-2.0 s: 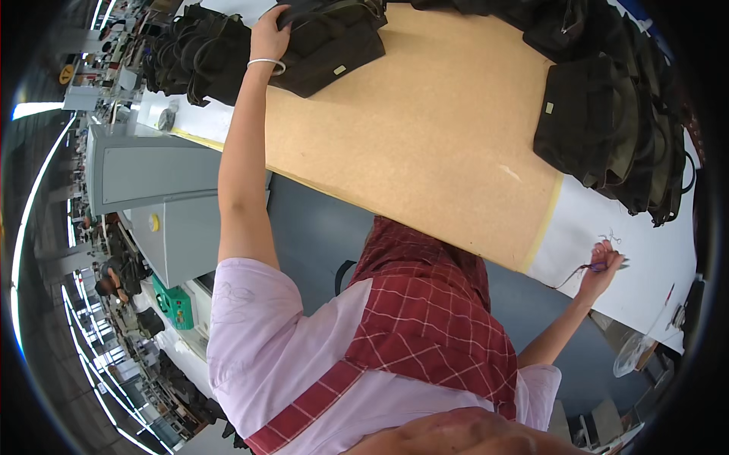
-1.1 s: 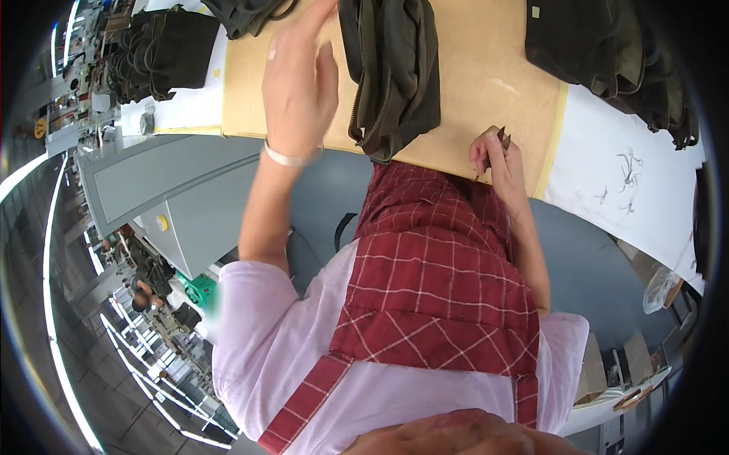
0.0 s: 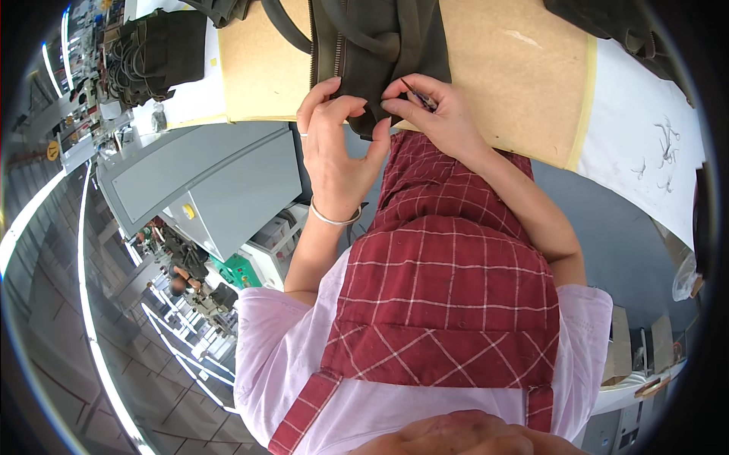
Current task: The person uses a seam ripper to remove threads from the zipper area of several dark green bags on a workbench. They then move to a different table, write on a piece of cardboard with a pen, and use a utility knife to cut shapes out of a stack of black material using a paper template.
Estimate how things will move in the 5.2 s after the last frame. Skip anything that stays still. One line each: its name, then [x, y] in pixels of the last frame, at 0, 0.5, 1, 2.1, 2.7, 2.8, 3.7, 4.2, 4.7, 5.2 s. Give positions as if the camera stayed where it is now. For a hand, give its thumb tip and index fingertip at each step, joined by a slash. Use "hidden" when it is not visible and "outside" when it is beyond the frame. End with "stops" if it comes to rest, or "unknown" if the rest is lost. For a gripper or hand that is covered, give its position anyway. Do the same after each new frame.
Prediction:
dark green zippered bag: [376, 51] [372, 49] [378, 60] [379, 60] [380, 58] [381, 57] [379, 55] [388, 39] [424, 9] [428, 7]
purple-handled thread snips: [420, 98] [418, 117] [416, 111] [403, 114] [408, 111] [407, 112] [396, 112] [468, 76] [567, 68] [595, 79]
left hand: [378, 121]/[362, 105] [373, 121]/[377, 107] [385, 138]/[379, 130] [391, 139]/[387, 136] [375, 129]/[378, 115] [378, 130]/[379, 119] [384, 125]/[376, 130] [435, 151]/[438, 144] [493, 114]/[493, 108] [487, 73]/[485, 66]
right hand: [386, 105]/[389, 101] [386, 125]/[386, 120] [409, 125]/[417, 103] [398, 124]/[414, 111] [403, 121]/[420, 107] [402, 123]/[420, 107] [402, 120]/[418, 104] [414, 80]/[451, 70] [509, 71]/[555, 84] [544, 73]/[579, 93]

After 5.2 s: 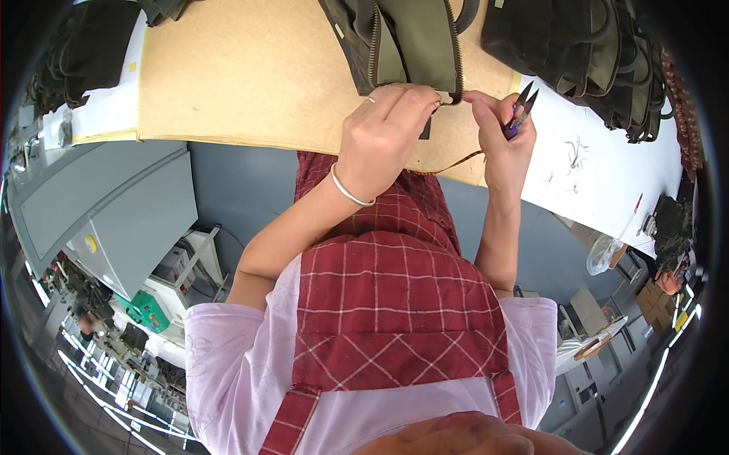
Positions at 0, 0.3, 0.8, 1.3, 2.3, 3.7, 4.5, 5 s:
dark green zippered bag: [401, 41] [403, 39] [404, 37] [410, 50] [407, 42] [415, 44] stops
purple-handled thread snips: [521, 111] [508, 104] [508, 105] [506, 91] [473, 122] [461, 115] stops
left hand: [426, 104]/[429, 98] [431, 96]/[432, 86] [430, 88]/[435, 83] [393, 106]/[389, 94] [418, 93]/[426, 86] [430, 102]/[431, 97] [428, 111]/[437, 106] [427, 118]/[435, 108]
right hand: [474, 105]/[504, 122] [457, 93]/[485, 113] [455, 96]/[488, 117] [458, 91]/[488, 105] [449, 129]/[469, 122] [455, 120]/[476, 119] [458, 120]/[484, 132] [459, 120]/[481, 129]

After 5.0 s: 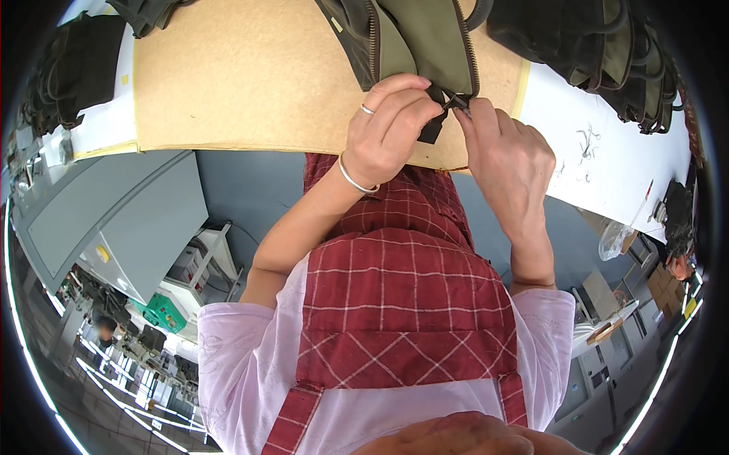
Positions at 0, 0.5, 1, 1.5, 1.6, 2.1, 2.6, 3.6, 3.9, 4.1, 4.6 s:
dark green zippered bag: [408, 41] [396, 53] [396, 53] [401, 38] [407, 32] [405, 27] [390, 23] [398, 21] [393, 21] [392, 17] [387, 17]
purple-handled thread snips: [458, 104] [515, 128] [580, 193] [484, 86] [485, 81] [475, 88] [472, 86] [465, 112] [440, 104] stops
left hand: [425, 114]/[432, 103] [449, 196]/[460, 192] [488, 143]/[495, 135] [410, 123]/[417, 115] [414, 88]/[419, 79] [415, 87]/[421, 80] [412, 88]/[417, 81] [415, 85]/[418, 79] [413, 84]/[416, 78] stops
right hand: [459, 113]/[482, 123] [483, 117]/[504, 106] [542, 169]/[538, 161] [450, 80]/[439, 90] [456, 77]/[438, 88] [446, 80]/[431, 91] [444, 79]/[428, 88] [443, 107]/[459, 100] [437, 113]/[457, 112] stops

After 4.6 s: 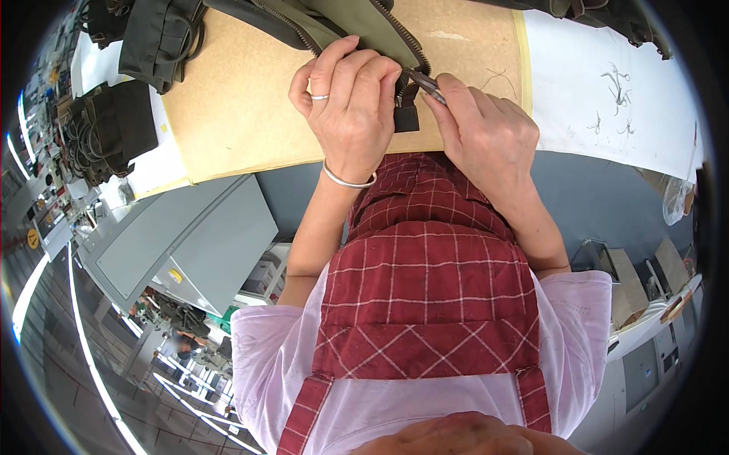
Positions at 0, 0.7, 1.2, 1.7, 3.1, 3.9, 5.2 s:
dark green zippered bag: [336, 23] [336, 21] [341, 42] [322, 20] outside outside outside
purple-handled thread snips: [427, 85] [418, 80] [456, 81] [547, 92] [599, 106] [575, 97] [614, 95]
left hand: [392, 71]/[389, 67] [391, 71]/[390, 69] [349, 105]/[345, 111] [293, 19]/[224, 10] outside outside [360, 59]/[359, 51]
right hand: [429, 99]/[447, 87] [432, 99]/[443, 85] [456, 88]/[469, 77] [557, 75]/[528, 57] [612, 95]/[600, 85] [584, 84]/[566, 81] [622, 86]/[606, 72]

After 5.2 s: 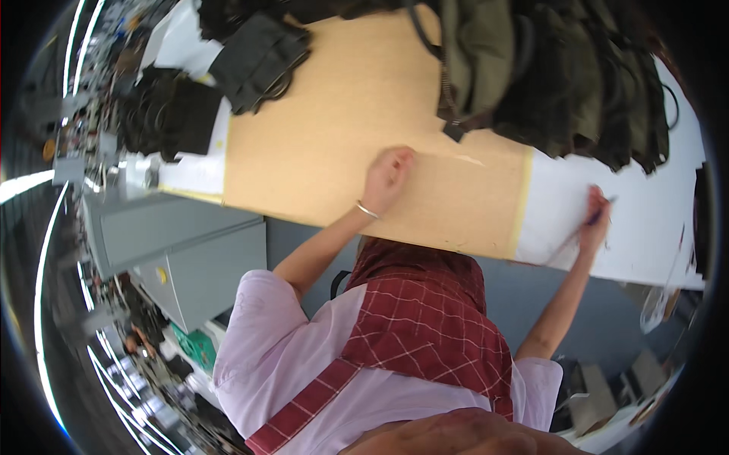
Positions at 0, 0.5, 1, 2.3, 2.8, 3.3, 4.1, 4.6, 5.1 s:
dark green zippered bag: [260, 61] [260, 67] [310, 98] [405, 148] [409, 156] [409, 156] [403, 155] stops
purple-handled thread snips: [599, 212] [580, 213] hidden [436, 177] [445, 231] [419, 211] [418, 209] [414, 210] [411, 207]
left hand: [407, 161]/[408, 155] [288, 97]/[284, 84] [271, 98]/[285, 82] [396, 195]/[401, 177] [392, 205]/[400, 201] [396, 212]/[401, 212] [388, 214]/[393, 216] [401, 206]/[396, 198] [395, 203]/[392, 201]
right hand: [607, 203]/[596, 192] [590, 204]/[582, 197] [469, 210]/[469, 198] [406, 179]/[404, 179] [413, 236]/[417, 222] [405, 217]/[413, 209] [405, 211]/[409, 208] stops

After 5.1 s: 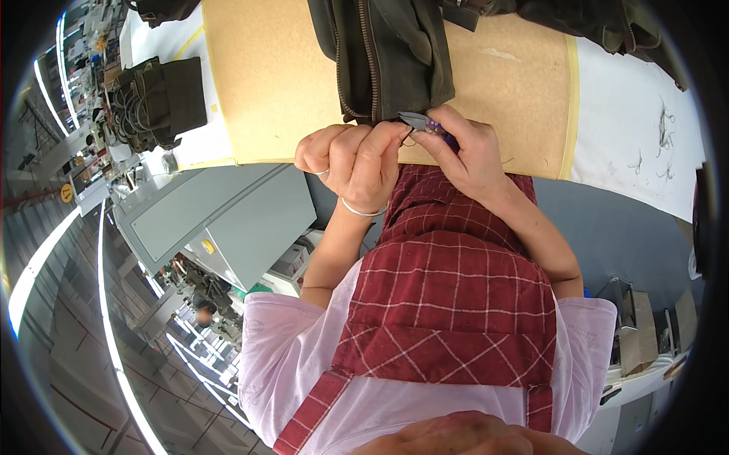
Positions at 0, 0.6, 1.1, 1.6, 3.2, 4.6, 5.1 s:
dark green zippered bag: [385, 59] [375, 50] [378, 46] [360, 9] [402, 44] [399, 57] [389, 13]
purple-handled thread snips: [428, 126] [412, 87] [416, 75] [465, 54] [543, 70] [497, 102] [528, 82]
left hand: [402, 125]/[396, 125] [349, 116]/[347, 120] [349, 124]/[342, 121] [413, 102]/[414, 97] [460, 93]/[452, 87] [434, 110]/[423, 105] [460, 115]/[464, 97]
right hand: [412, 136]/[427, 129] [372, 115]/[418, 93] [374, 105]/[426, 84] [435, 66]/[467, 65] [494, 82]/[536, 93] [492, 117]/[515, 113] [500, 96]/[503, 88]

